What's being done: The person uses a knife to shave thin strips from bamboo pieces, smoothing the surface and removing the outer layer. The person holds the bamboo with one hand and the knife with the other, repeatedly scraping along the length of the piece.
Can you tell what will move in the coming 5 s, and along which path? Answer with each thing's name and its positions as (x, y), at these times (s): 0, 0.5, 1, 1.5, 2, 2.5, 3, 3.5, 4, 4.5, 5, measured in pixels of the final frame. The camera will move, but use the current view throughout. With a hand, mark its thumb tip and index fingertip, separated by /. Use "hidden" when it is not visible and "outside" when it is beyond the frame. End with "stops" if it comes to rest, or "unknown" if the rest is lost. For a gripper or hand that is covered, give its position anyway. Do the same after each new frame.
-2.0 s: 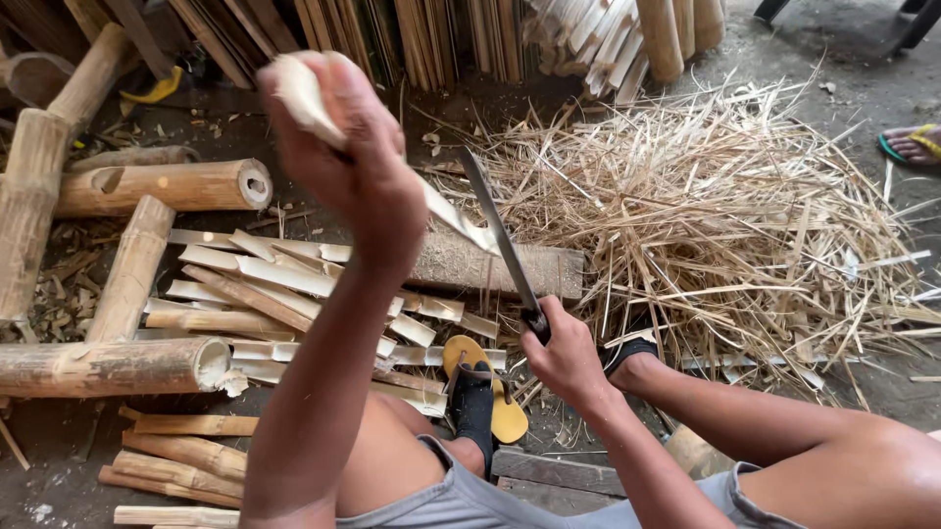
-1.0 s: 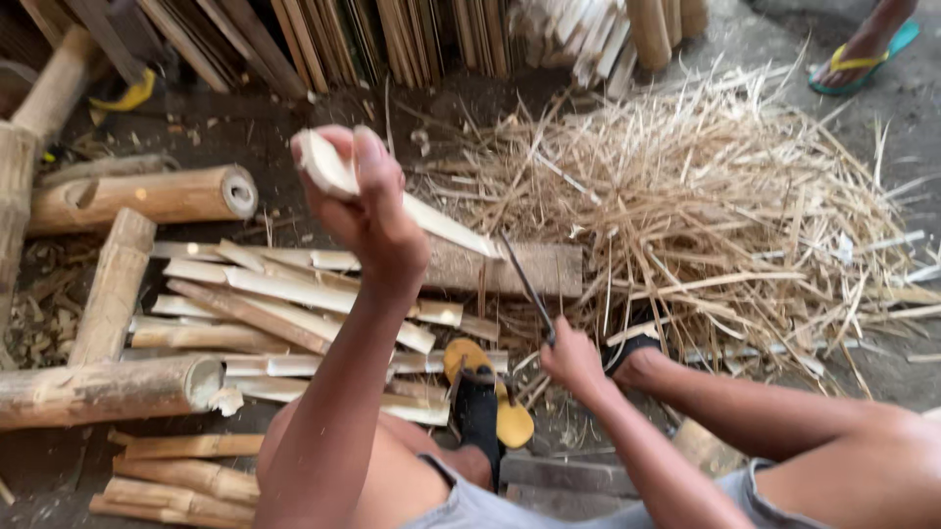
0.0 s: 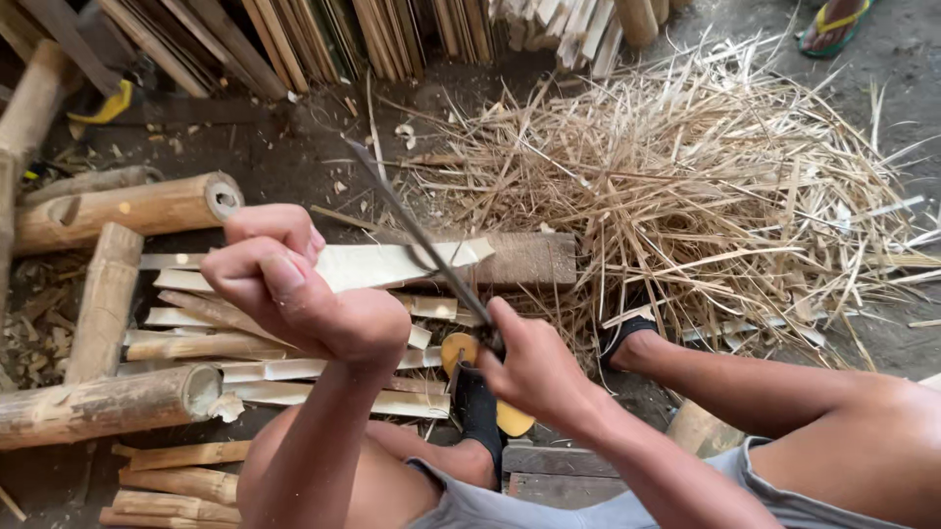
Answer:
long machete knife: (426, 247) (412, 249) (450, 258) (461, 253) (465, 249) (489, 278) (469, 263) (393, 266) (457, 261) (461, 269) (476, 265)
split bamboo slat: (368, 264) (380, 269) (365, 260) (346, 256) (340, 243) (334, 237) (376, 266) (416, 290) (374, 268) (362, 274) (367, 264)
left hand: (283, 260)/(291, 263) (268, 255)/(279, 261) (252, 237)/(271, 243) (177, 215)/(202, 227) (187, 210)/(214, 217) (186, 203)/(211, 206) (254, 244)/(274, 222) (312, 284)/(323, 281) (224, 264)/(257, 259) (225, 230)/(254, 245) (227, 233)/(251, 246)
right hand: (477, 347)/(491, 332) (469, 347)/(487, 321) (488, 333)/(500, 311) (499, 314)/(502, 282) (498, 319)/(508, 304) (524, 335)/(531, 310) (514, 352)/(520, 333) (484, 352)/(493, 324) (483, 338)/(496, 323) (489, 337)/(499, 319) (501, 330)/(512, 312)

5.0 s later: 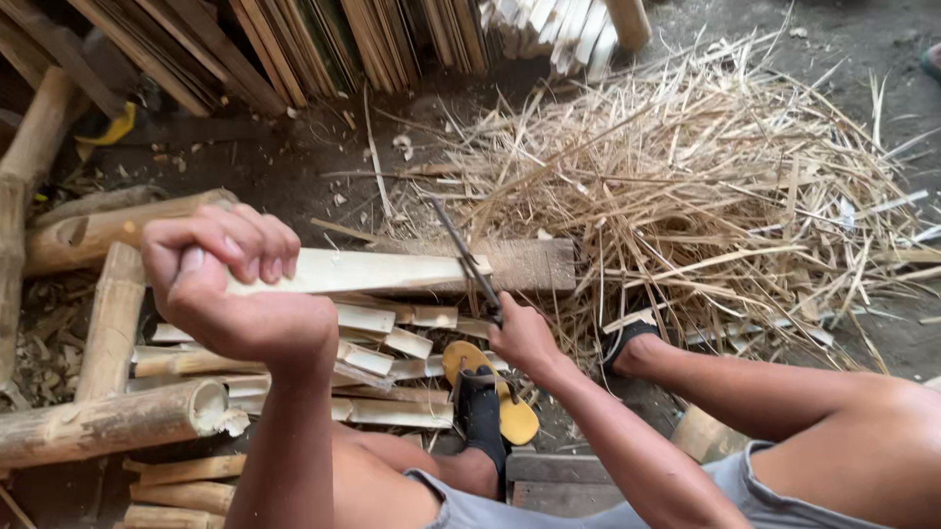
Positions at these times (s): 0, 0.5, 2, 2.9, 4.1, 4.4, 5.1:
long machete knife: (468, 262) (505, 281) (415, 263) (436, 274) (484, 276) (465, 278) (502, 280)
split bamboo slat: (346, 270) (308, 247) (364, 255) (334, 250) (321, 248) (315, 250) (336, 225)
left hand: (195, 246)/(221, 258) (120, 228)/(197, 201) (255, 220)/(307, 275) (158, 204)/(233, 251) (109, 203)/(190, 241) (128, 184)/(198, 226) (297, 197)/(262, 186)
right hand: (495, 326)/(506, 307) (528, 338)/(537, 321) (482, 357)/(494, 338) (486, 335)/(493, 322) (513, 328)/(512, 312) (502, 339)/(506, 323) (526, 341)/(531, 322)

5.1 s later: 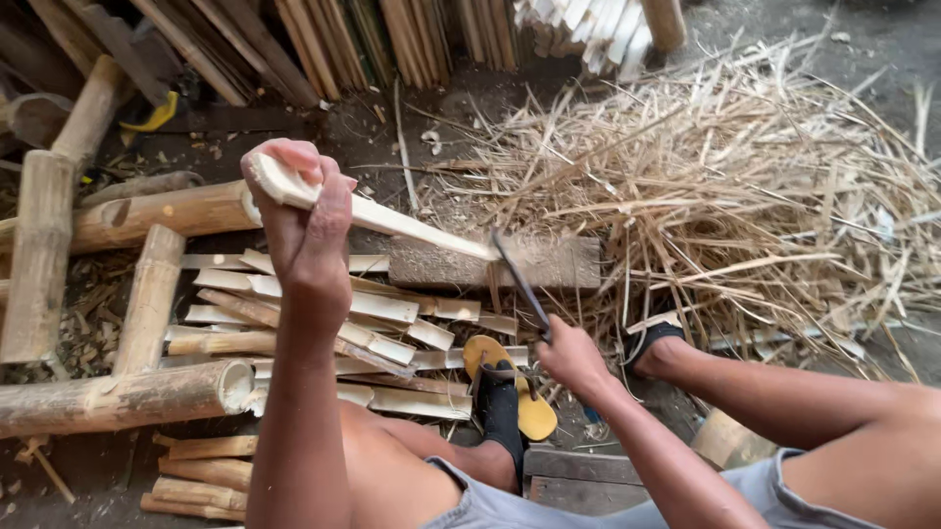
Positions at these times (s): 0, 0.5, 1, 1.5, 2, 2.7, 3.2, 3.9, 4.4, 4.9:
long machete knife: (522, 285) (484, 282) (518, 275) (462, 241) (463, 247) (482, 253) (528, 269) (467, 245) (532, 286) (590, 281)
split bamboo slat: (375, 217) (385, 239) (361, 200) (388, 220) (365, 206) (354, 220) (328, 218) (352, 205) (367, 207) (496, 355)
left hand: (341, 188)/(307, 175) (355, 202)/(307, 199) (310, 150)/(271, 165) (353, 169)/(306, 194) (285, 146)/(258, 171) (220, 151)/(247, 165) (161, 144)/(191, 164) (216, 147)/(177, 143) (274, 138)/(259, 145) (513, 269)/(515, 261)
right hand: (543, 347)/(549, 328) (518, 357)/(522, 328) (543, 337)/(549, 315) (505, 337)/(511, 325) (510, 325)/(516, 317) (505, 328)/(514, 314) (548, 317)/(552, 300) (500, 319)/(506, 301) (549, 348)/(559, 334) (582, 333)/(592, 330)

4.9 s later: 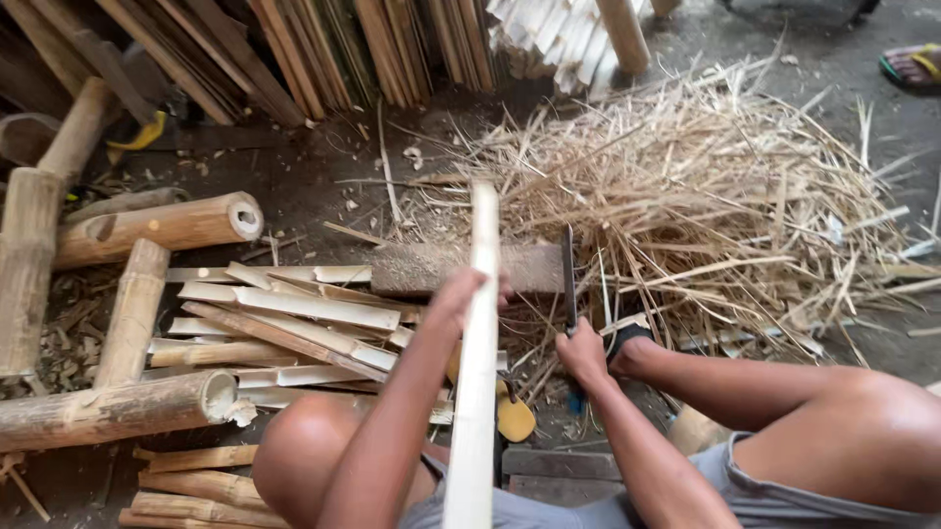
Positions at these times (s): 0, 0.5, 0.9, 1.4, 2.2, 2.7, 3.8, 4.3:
long machete knife: (569, 282) (561, 282) (530, 303) (459, 269) (518, 278) (522, 275) (487, 279) (541, 290)
split bamboo slat: (476, 353) (363, 210) (380, 242) (375, 260) (371, 245) (368, 253) stops
left hand: (490, 268)/(493, 261) (425, 208)/(442, 211) (286, 202)/(293, 189) (180, 234)/(241, 252) (175, 226)/(232, 239) (166, 239)/(246, 248) (186, 231)/(256, 252) (161, 257)/(261, 245)
right hand: (562, 334)/(573, 330) (557, 340)/(571, 332) (544, 343)/(546, 324) (490, 352)/(500, 332) (526, 321)/(533, 308) (535, 326)/(545, 314) (520, 330)/(526, 310) (547, 344)/(556, 330)

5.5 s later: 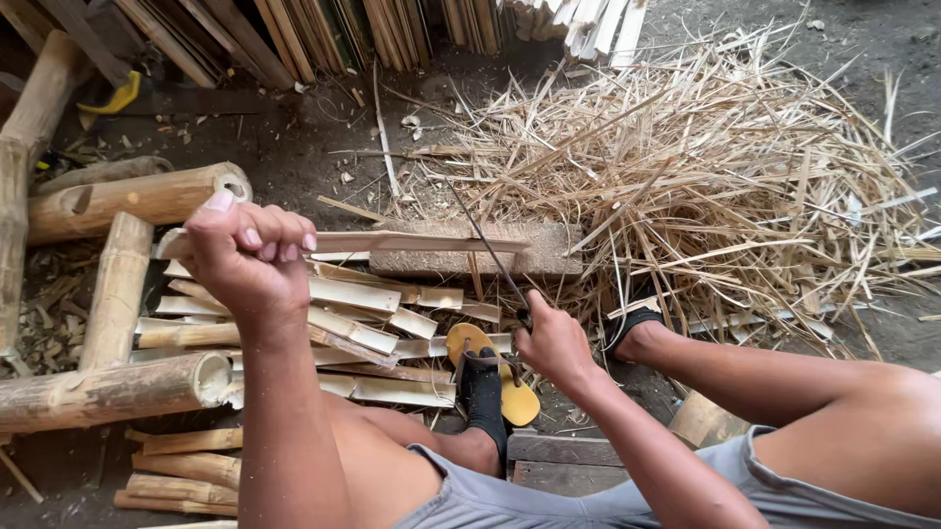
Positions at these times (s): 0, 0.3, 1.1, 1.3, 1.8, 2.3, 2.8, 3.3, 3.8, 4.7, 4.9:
long machete knife: (490, 250) (516, 277) (515, 270) (416, 241) (503, 255) (528, 258) (532, 268) (420, 252) (288, 316) (242, 316) (239, 315)
split bamboo slat: (360, 241) (347, 231) (353, 219) (376, 212) (358, 209) (342, 209) (320, 179) (190, 193) (150, 314) (200, 447) (200, 447)
left hand: (212, 201)/(237, 243) (212, 190)/(233, 230) (294, 192)/(283, 180) (330, 193)/(308, 203) (299, 164)/(279, 175) (246, 153)/(221, 159) (427, 198)/(414, 200) (249, 195)/(254, 205) (210, 329)/(209, 337) (253, 379)/(258, 385) (238, 343)/(240, 342)
right hand: (520, 330)/(531, 308) (530, 327)/(532, 310) (541, 334)/(543, 319) (489, 346)/(497, 323) (537, 323)/(541, 309) (546, 311)/(553, 292) (541, 325)/(553, 316) (455, 323)/(459, 307) (346, 364)/(350, 342) (290, 351)/(303, 343) (286, 353)/(299, 344)

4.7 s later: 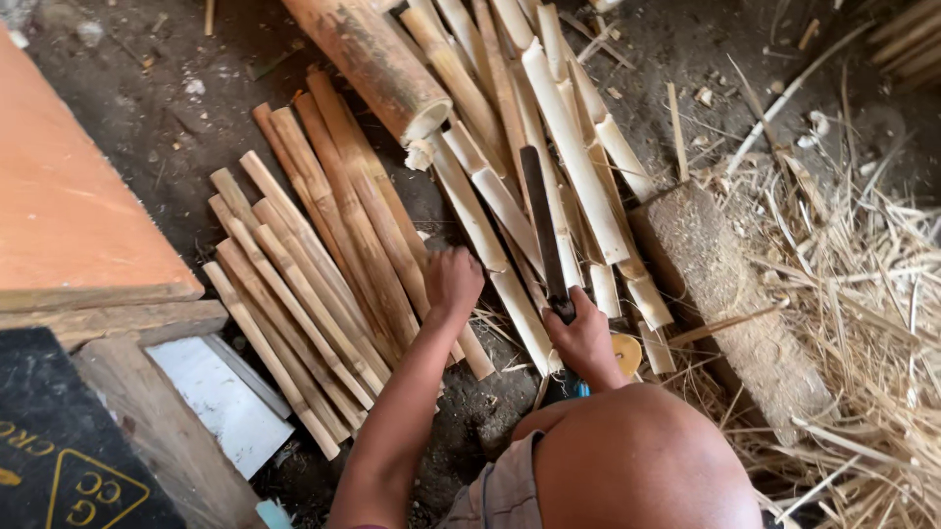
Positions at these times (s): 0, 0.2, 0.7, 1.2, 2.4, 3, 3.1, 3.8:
long machete knife: (545, 235) (546, 233) (594, 227) (824, 359) outside outside outside outside
split bamboo slat with tan skin: (510, 125) (510, 125) (494, 160) (614, 111) outside outside outside (890, 484)
left hand: (473, 263)/(470, 270) (501, 232)/(501, 230) (502, 208)/(503, 225) (727, 267)/(711, 228) outside outside outside outside
right hand: (547, 313)/(559, 314) (543, 311)/(556, 312) (579, 319)/(591, 321) (745, 446)/(754, 443) outside outside outside outside

